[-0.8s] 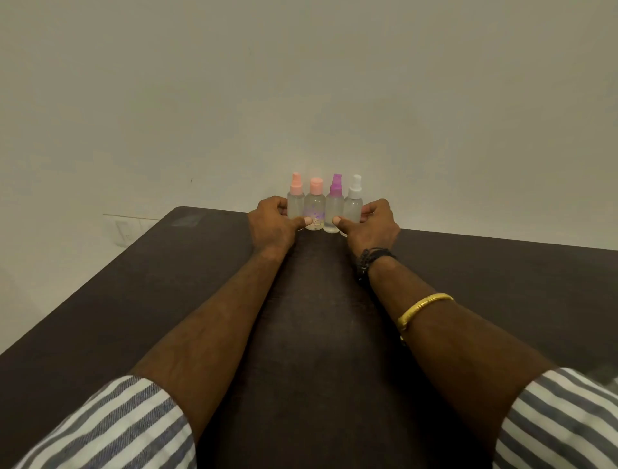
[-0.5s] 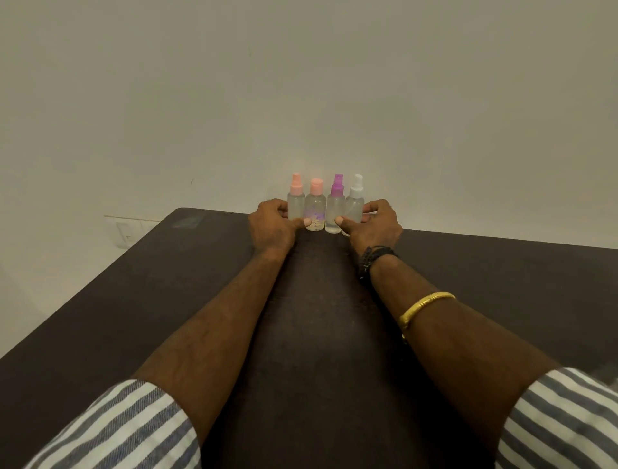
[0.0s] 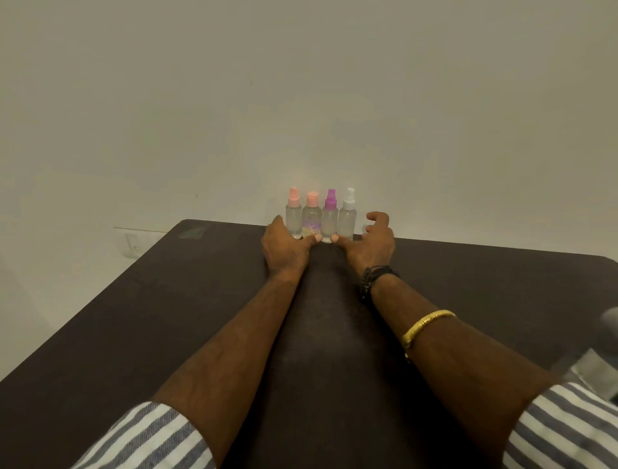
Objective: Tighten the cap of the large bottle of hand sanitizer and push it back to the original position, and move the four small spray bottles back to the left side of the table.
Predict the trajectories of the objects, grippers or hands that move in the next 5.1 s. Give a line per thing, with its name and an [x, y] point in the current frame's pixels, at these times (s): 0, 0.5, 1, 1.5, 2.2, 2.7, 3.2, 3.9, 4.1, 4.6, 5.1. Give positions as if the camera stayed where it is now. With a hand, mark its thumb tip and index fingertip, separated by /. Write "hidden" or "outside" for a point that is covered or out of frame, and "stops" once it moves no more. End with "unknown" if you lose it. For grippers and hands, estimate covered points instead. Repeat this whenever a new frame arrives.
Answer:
large clear sanitizer bottle with blue cap: [594, 363] [594, 363] [594, 363] [594, 363] [594, 363] [594, 363] [594, 363] outside outside [606, 266] [560, 233]
left hand: [322, 233]/[296, 231] [315, 237]/[276, 205] [343, 273]/[300, 213] [390, 329]/[341, 252] [490, 419]/[435, 320] [601, 415]/[501, 308] [598, 387]/[549, 328] outside/[581, 341] outside/[587, 324] [580, 294]/[564, 262] [539, 266]/[528, 236]
right hand: [330, 234]/[366, 215] [339, 242]/[359, 192] [349, 269]/[384, 209] [402, 323]/[447, 251] [508, 417]/[577, 335] outside outside outside outside [589, 294]/outside [549, 256]/[579, 231]

